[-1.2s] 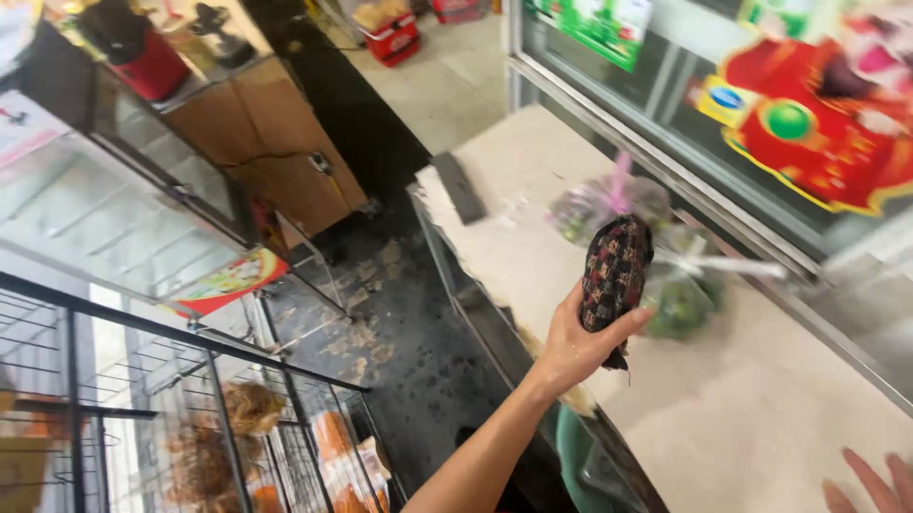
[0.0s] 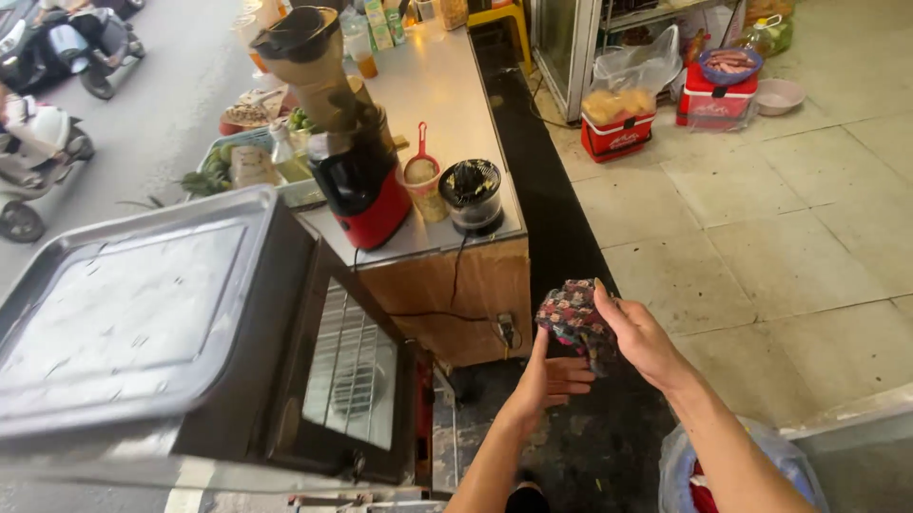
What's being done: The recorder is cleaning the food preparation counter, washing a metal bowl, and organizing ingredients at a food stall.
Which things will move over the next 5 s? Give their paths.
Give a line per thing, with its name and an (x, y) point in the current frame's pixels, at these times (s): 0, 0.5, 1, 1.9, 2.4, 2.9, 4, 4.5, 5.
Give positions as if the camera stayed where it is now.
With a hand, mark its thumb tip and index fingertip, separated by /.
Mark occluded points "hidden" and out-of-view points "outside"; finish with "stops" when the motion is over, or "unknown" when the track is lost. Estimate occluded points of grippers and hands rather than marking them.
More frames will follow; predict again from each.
dark checkered cloth: (576, 322) (654, 148) (607, 37) hidden hidden outside outside outside outside
left hand: (543, 331)/(587, 356) (601, 125)/(609, 130) (605, 8)/(605, 28) outside outside outside outside outside outside
right hand: (600, 291)/(579, 313) (708, 119)/(712, 133) (631, 43)/(627, 47) unknown

